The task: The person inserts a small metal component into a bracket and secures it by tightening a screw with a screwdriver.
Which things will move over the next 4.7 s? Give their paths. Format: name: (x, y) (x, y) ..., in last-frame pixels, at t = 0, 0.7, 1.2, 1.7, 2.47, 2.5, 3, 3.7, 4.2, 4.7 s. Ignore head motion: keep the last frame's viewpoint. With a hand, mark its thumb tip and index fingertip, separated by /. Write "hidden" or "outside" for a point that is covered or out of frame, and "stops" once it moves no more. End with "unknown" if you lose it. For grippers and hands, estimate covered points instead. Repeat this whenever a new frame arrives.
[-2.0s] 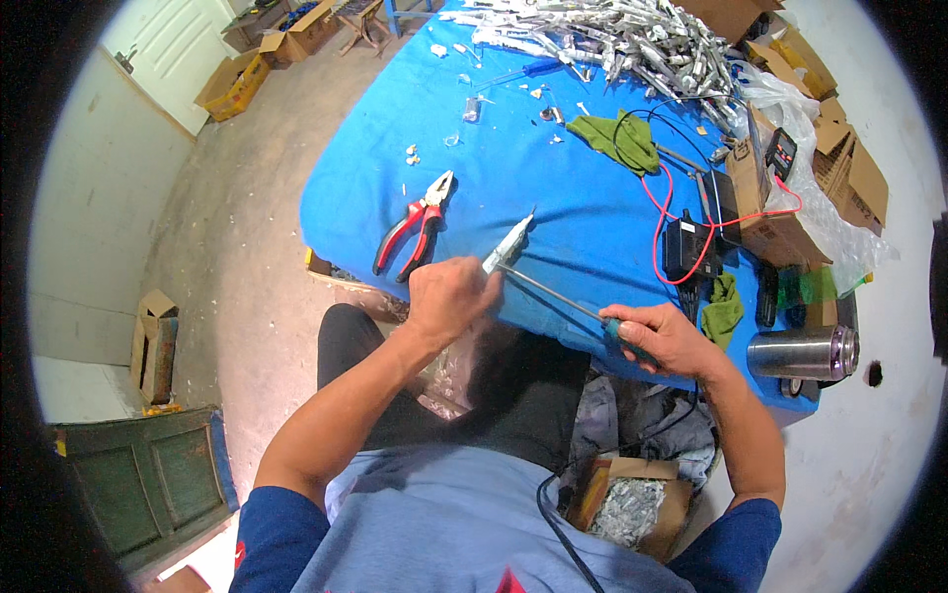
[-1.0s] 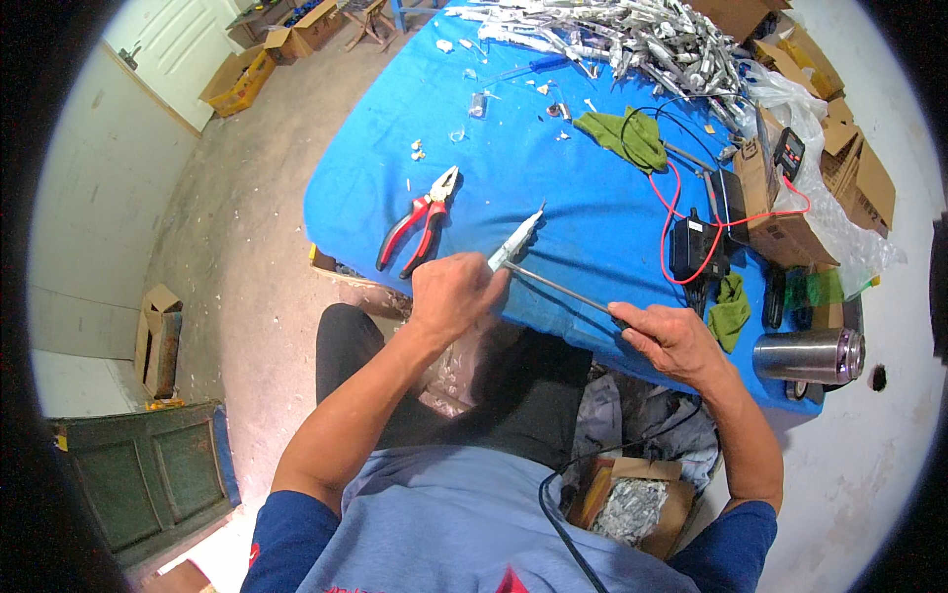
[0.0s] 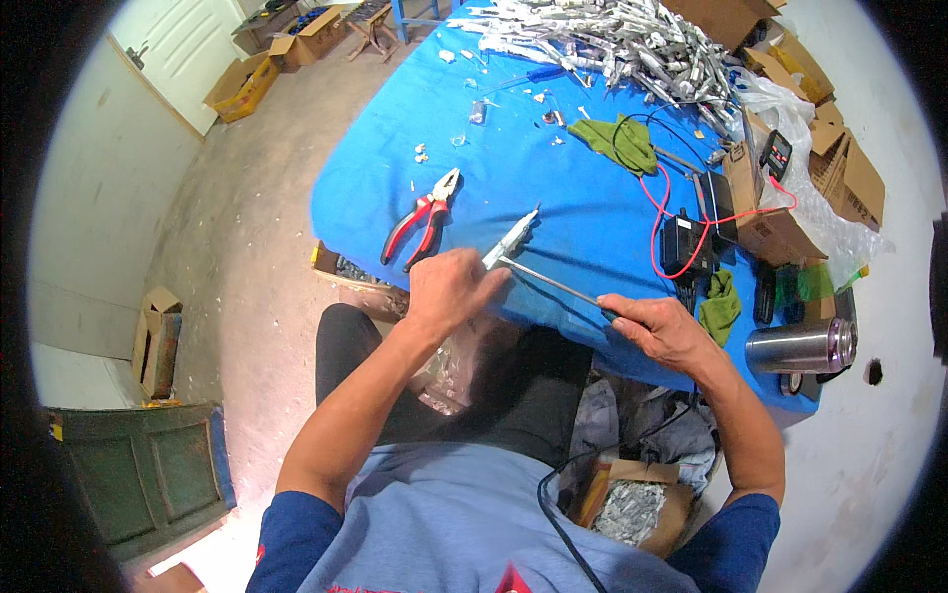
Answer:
teal-handled screwdriver: (595, 304) (587, 301) (581, 307) (581, 305) (577, 360) (585, 361) (575, 318) (495, 322) (494, 320) (559, 269)
long silver metal bracket: (507, 243) (499, 242) (497, 240) (492, 237) (489, 263) (488, 266) (519, 367) (489, 395) (503, 398) (510, 327)
left hand: (501, 274)/(470, 279) (491, 278)/(472, 285) (489, 277)/(471, 287) (490, 272)/(471, 284) (475, 293)/(456, 316) (474, 299)/(455, 323) (487, 382)/(486, 408) (471, 347)/(496, 374) (492, 344)/(488, 379) (481, 312)/(480, 352)
right hand: (617, 327)/(603, 301) (614, 325)/(599, 300) (611, 326)/(594, 311) (612, 310)/(588, 305) (602, 385)/(592, 349) (607, 393)/(598, 354) (536, 361)/(548, 338) (477, 379)/(496, 343) (489, 378)/(502, 347) (526, 307)/(540, 292)

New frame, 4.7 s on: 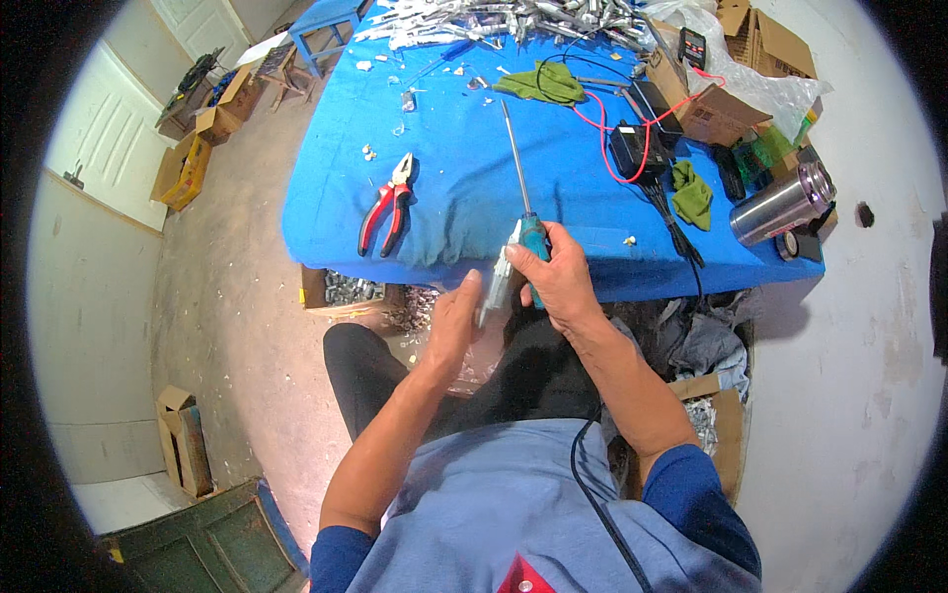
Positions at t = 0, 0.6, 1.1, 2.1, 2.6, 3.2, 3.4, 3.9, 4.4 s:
teal-handled screwdriver: (526, 205) (526, 147) (523, 147) (493, 159) (492, 170) (529, 178) (570, 213) (582, 249) (584, 246)
long silver metal bracket: (501, 274) (489, 196) (482, 196) (490, 205) (488, 209) (486, 202) stops
left hand: (470, 270)/(483, 310) (474, 211)/(452, 235) (486, 213)/(458, 211) (480, 226)/(460, 213) (470, 227)/(454, 216) stops
right hand: (509, 248)/(517, 233) (502, 176)/(514, 174) (499, 175)/(521, 172) (517, 193)/(520, 167) (519, 200)/(520, 174) (557, 210)/(553, 184) (608, 251)/(592, 220) (617, 273)/(604, 248) (619, 268)/(605, 246)

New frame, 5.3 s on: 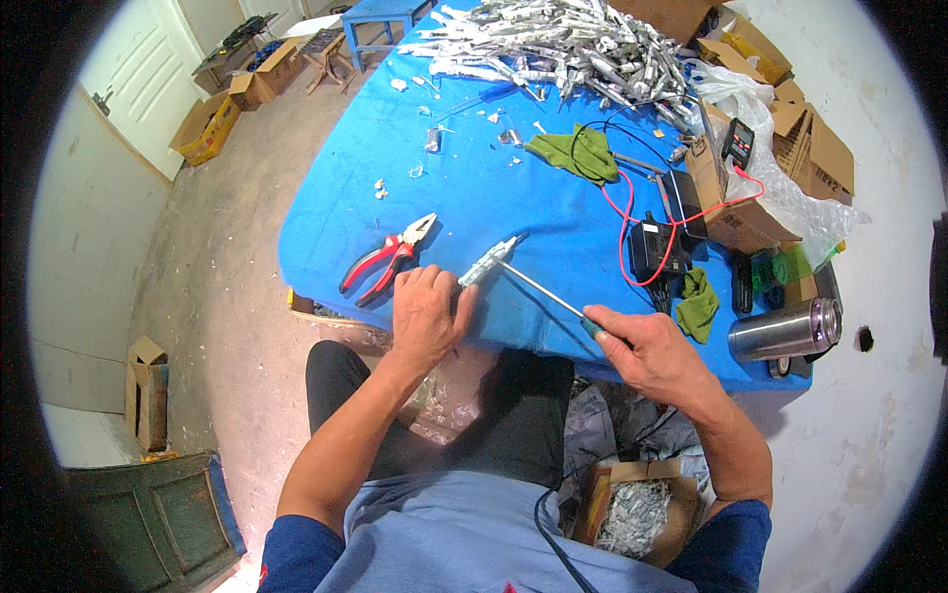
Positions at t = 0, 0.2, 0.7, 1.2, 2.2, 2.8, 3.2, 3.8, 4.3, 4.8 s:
teal-handled screwdriver: (576, 313) (579, 312) (571, 332) (574, 325) (572, 319) (576, 316) (573, 317) (557, 332) (551, 330) (558, 304)
long silver metal bracket: (487, 261) (487, 262) (486, 263) (488, 262) (482, 258) (484, 264) (484, 264) (472, 268) (468, 268) (464, 257)
left hand: (471, 289)/(454, 285) (471, 289)/(452, 286) (470, 290)/(453, 286) (470, 289)/(454, 286) (472, 290)/(453, 288) (471, 293)/(454, 291) (470, 294)/(453, 292) (450, 294)/(433, 282) (446, 292)/(430, 281) (454, 295)/(442, 282)
right hand: (601, 339)/(591, 310) (608, 333)/(593, 314) (599, 355)/(589, 332) (603, 351)/(593, 325) (595, 338)/(583, 309) (606, 335)/(593, 315) (602, 344)/(590, 316) (582, 359)/(573, 329) (576, 359)/(567, 329) (589, 328)/(577, 301)

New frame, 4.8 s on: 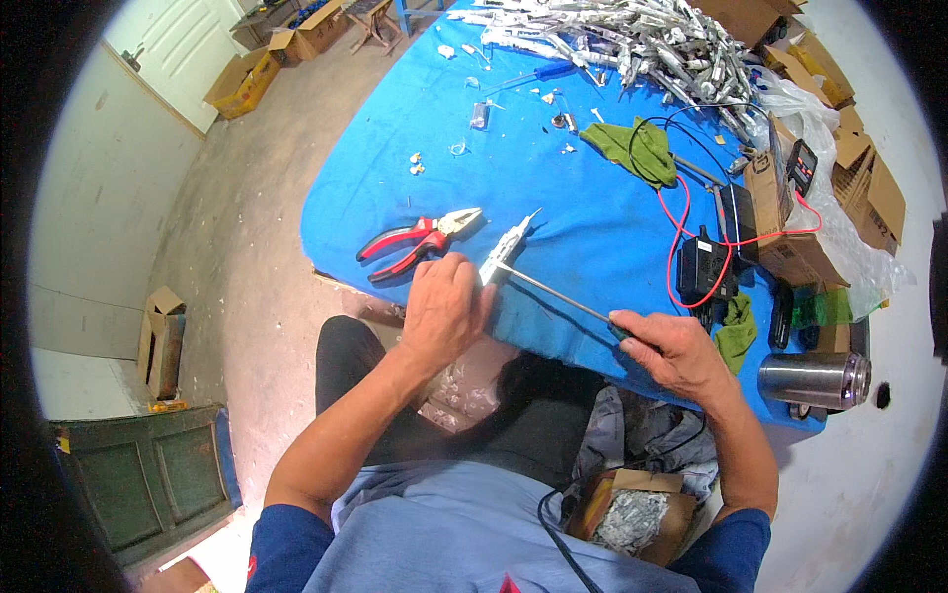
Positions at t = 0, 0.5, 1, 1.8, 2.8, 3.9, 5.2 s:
teal-handled screwdriver: (597, 316) (591, 316) (595, 315) (588, 324) (584, 317) (583, 333) (557, 285)
long silver metal bracket: (502, 249) (500, 246) (507, 256) (501, 254) (497, 249) (502, 256) (522, 275)
left hand: (486, 290)/(475, 274) (485, 285)/(473, 272) (483, 294)/(472, 278) (482, 292)/(467, 275) (487, 284)/(472, 273) (495, 288)/(476, 276) (521, 309)/(503, 312)
right hand: (626, 347)/(617, 316) (618, 343)/(606, 316) (622, 346)/(612, 317) (609, 354)/(602, 324) (614, 324)/(594, 321) (604, 360)/(597, 339) (527, 328)/(561, 308)

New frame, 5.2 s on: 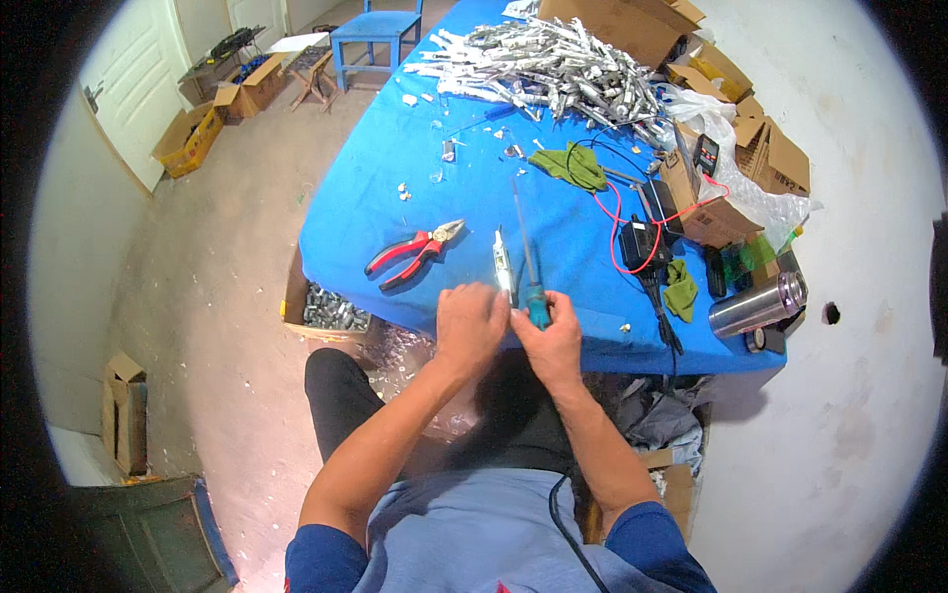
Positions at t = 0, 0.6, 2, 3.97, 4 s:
teal-handled screwdriver: (532, 274) (509, 266) (489, 246) (569, 306) (571, 306)
long silver metal bracket: (504, 270) (496, 267) (485, 287) (498, 279) (497, 278)
left hand: (508, 296)/(492, 305) (454, 253)/(448, 273) (478, 303)/(461, 295) (494, 304)/(478, 301) (494, 304)/(477, 300)
right hand: (515, 313)/(537, 295) (510, 308)/(527, 287) (521, 272)/(520, 244) (603, 324)/(591, 312) (601, 321)/(590, 310)

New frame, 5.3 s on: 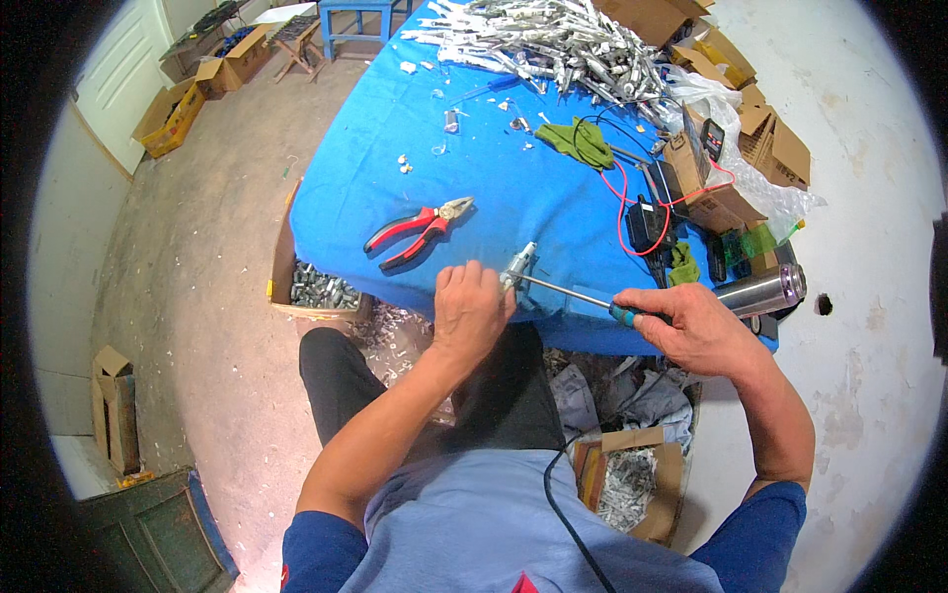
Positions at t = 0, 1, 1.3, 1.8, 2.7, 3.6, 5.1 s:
teal-handled screwdriver: (604, 304) (606, 331) (614, 326) (608, 322) (611, 313) (592, 319) (592, 314)
long silver metal bracket: (517, 270) (501, 287) (513, 277) (512, 275) (514, 271) (505, 266) (502, 266)
left hand: (508, 294)/(490, 289) (502, 313)/(483, 340) (500, 287)/(499, 324) (505, 290)/(488, 329) stops
right hand: (642, 323)/(625, 306) (639, 355)/(623, 334) (643, 350)/(628, 330) (635, 349)/(622, 325) (640, 340)/(629, 319) (627, 359)/(611, 327) (612, 340)/(610, 319)

